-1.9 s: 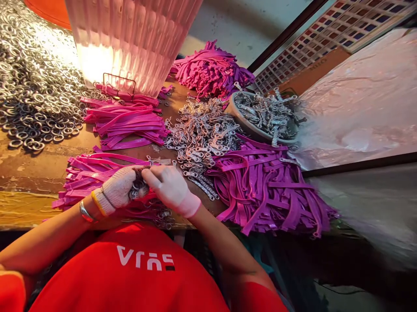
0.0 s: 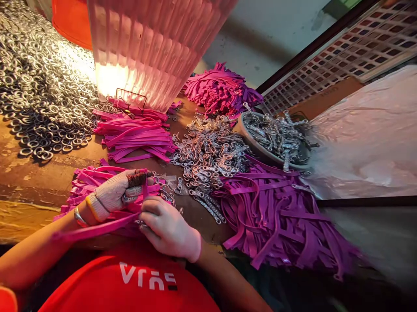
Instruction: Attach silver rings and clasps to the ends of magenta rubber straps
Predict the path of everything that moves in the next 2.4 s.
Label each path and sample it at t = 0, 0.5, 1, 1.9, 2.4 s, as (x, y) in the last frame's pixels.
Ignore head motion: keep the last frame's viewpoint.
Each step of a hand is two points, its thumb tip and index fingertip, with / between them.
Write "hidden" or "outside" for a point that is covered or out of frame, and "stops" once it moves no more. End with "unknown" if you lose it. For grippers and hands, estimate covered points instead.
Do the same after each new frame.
magenta rubber strap: (108, 226) (131, 227) (129, 231) (138, 195) hidden
silver clasp: (139, 222) hidden hidden (178, 204) hidden
left hand: (147, 178)/(149, 178) (152, 193)/(146, 205) (152, 206)/(150, 214) (104, 185)/(121, 181) (141, 183)/(148, 183)
right hand: (138, 226)/(137, 226) (160, 197)/(154, 191) (159, 204)/(156, 191) (174, 205)/(176, 204) (173, 179)/(171, 178)

